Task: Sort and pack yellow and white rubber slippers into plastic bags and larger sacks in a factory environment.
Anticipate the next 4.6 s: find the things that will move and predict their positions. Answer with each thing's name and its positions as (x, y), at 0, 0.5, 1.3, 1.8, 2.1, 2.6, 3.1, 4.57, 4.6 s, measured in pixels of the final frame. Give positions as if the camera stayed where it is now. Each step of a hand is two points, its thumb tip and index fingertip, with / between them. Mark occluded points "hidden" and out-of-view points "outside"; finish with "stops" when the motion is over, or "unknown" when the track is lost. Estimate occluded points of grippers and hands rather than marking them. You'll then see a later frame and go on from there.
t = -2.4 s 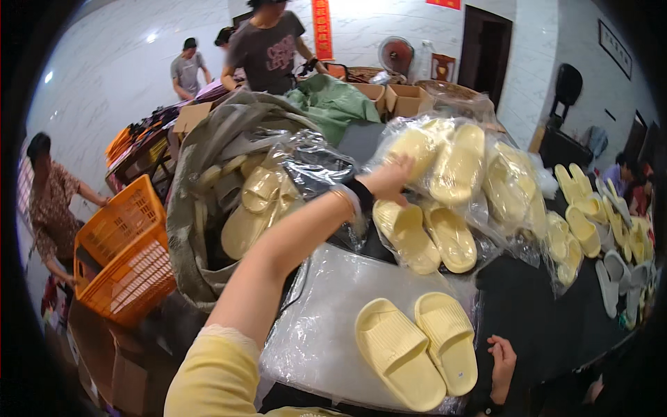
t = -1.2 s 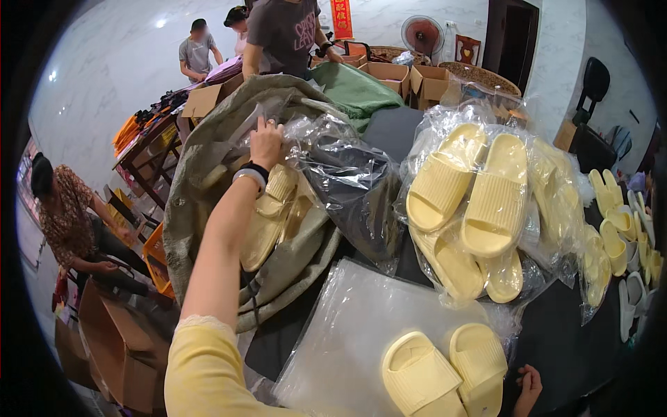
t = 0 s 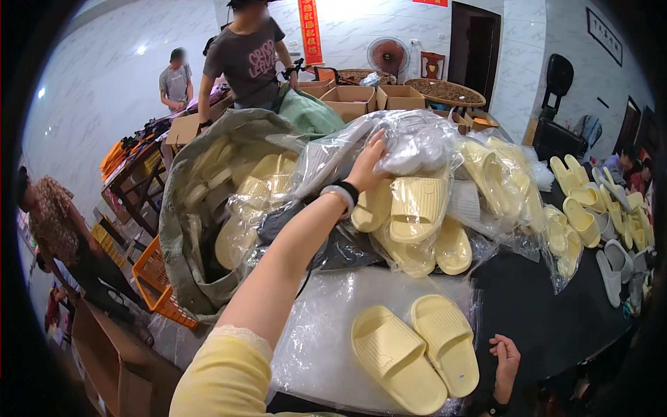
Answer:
bagged pair of white slippers: (409, 144) (425, 137) (399, 153) stops
bagged pair of black slippers: (323, 236) (323, 236) (305, 216) (316, 220) stops
bagged pair of yellow slippers: (208, 167) (208, 167) (208, 167) (212, 175) (234, 157) (421, 88) (445, 144) stops
left hand: (391, 173)/(384, 153) (409, 179)/(403, 139) (287, 238)/(303, 228) (201, 189)/(199, 178) (217, 173)/(216, 171) (391, 127)/(407, 103) (330, 175)/(333, 147) (425, 130)/(429, 108) (428, 143)/(433, 121)

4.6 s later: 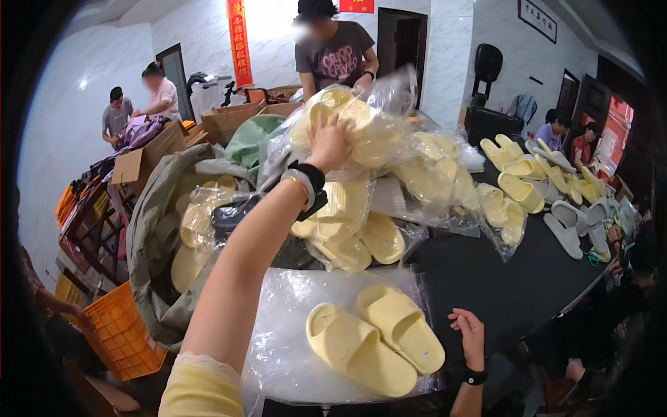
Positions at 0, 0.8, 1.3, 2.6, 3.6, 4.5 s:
pair of yellow ribbed slippers: (349, 117) (347, 118) (346, 118) (346, 118) (346, 118) (319, 349)
clear plastic bag: (365, 109) (366, 114) (367, 116) (367, 116) (367, 116) (344, 347)
pair of yellow rubber slippers: (377, 339) (377, 339) (375, 334) (376, 327) (482, 302) (482, 302)
left hand: (346, 146)/(348, 125) (280, 383)/(269, 344) (307, 373)/(288, 347) (314, 389)/(312, 364) (320, 369)/(314, 350) (305, 382)/(310, 355)
right hand: (460, 315)/(454, 310) (458, 320)/(452, 314) (388, 335)/(392, 309) (379, 326)/(396, 326) (405, 187)/(414, 152) (393, 380)/(385, 365)

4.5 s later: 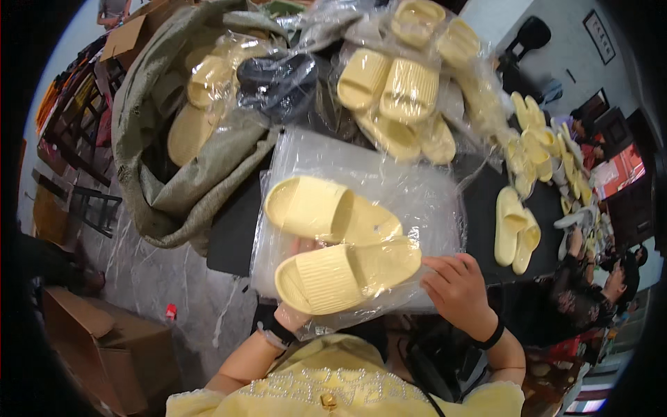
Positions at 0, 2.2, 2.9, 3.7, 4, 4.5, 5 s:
pair of yellow ribbed slippers: (339, 245) (357, 200) (345, 218) (369, 199) (367, 191) (364, 188) (364, 205)
clear plastic bag: (360, 247) (379, 195) (368, 230) (387, 203) (379, 188) (374, 186) (385, 205)
left hand: (331, 284)/(334, 252) (314, 247)/(292, 220) (306, 257)/(281, 222) (325, 251)/(298, 216) (331, 243)/(301, 209) (328, 240)/(299, 207) (326, 252)/(302, 217)
right hand: (431, 290)/(430, 272) (460, 177)/(457, 163) (445, 257)/(448, 228) (474, 219)/(473, 211) (454, 185)/(450, 179) (460, 189)/(455, 184) (481, 227)/(476, 221)

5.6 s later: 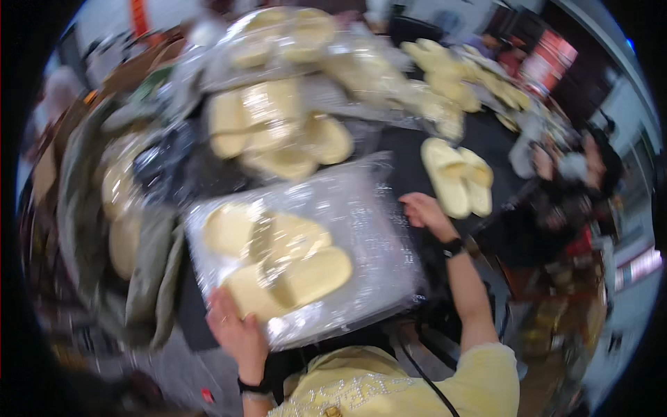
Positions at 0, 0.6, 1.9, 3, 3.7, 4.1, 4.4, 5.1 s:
pair of yellow ribbed slippers: (273, 261) (259, 265) (250, 265) hidden (268, 261) (260, 261) (269, 261) (310, 242)
clear plastic bag: (302, 255) (298, 253) (266, 244) hidden (310, 250) (299, 253) (309, 245) (290, 249)
left hand: (251, 310)/(219, 290) (237, 317)/(211, 296) (270, 286)/(232, 266) unknown
right hand: (407, 199)/(400, 202) (432, 188)/(435, 187) (344, 201)/(330, 186) (414, 215)/(408, 201) (424, 219)/(416, 212) (367, 245)/(351, 233) (344, 258)/(315, 245) (319, 241)/(298, 225)

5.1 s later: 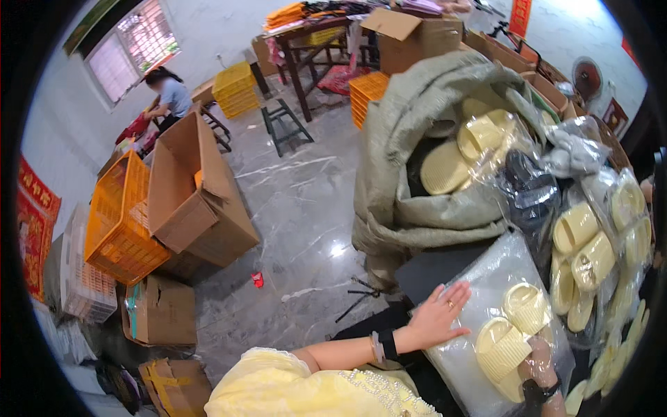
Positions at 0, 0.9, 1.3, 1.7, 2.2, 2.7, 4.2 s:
pair of yellow ribbed slippers: (514, 339) (477, 336) (519, 367) (517, 369) (522, 366) (502, 329) hidden
left hand: (468, 330)/(468, 289) (442, 318)/(458, 294) (458, 320)/(470, 289) (459, 322)/(469, 290) (452, 316)/(463, 288) (448, 331)/(462, 302) (462, 331)/(473, 296)
right hand: (516, 346)/(525, 324) (474, 333)/(477, 327) (526, 358)/(531, 356) (526, 359)/(531, 357) (519, 375)/(529, 366) (499, 348)/(504, 332) (507, 384)/(517, 372)

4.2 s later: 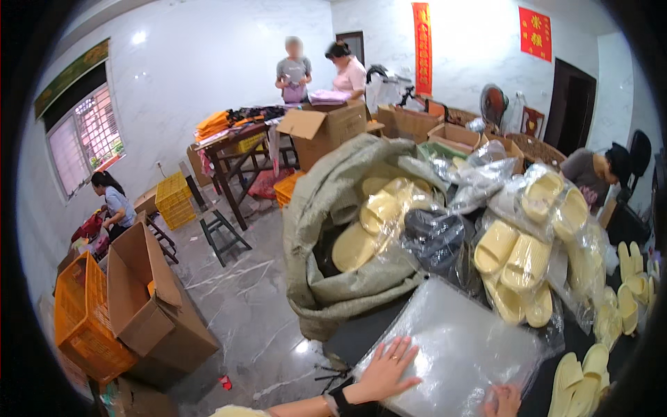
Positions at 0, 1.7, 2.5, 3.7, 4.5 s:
left hand: (414, 375)/(412, 343) (560, 316)/(582, 295) (418, 399)/(431, 366) unknown

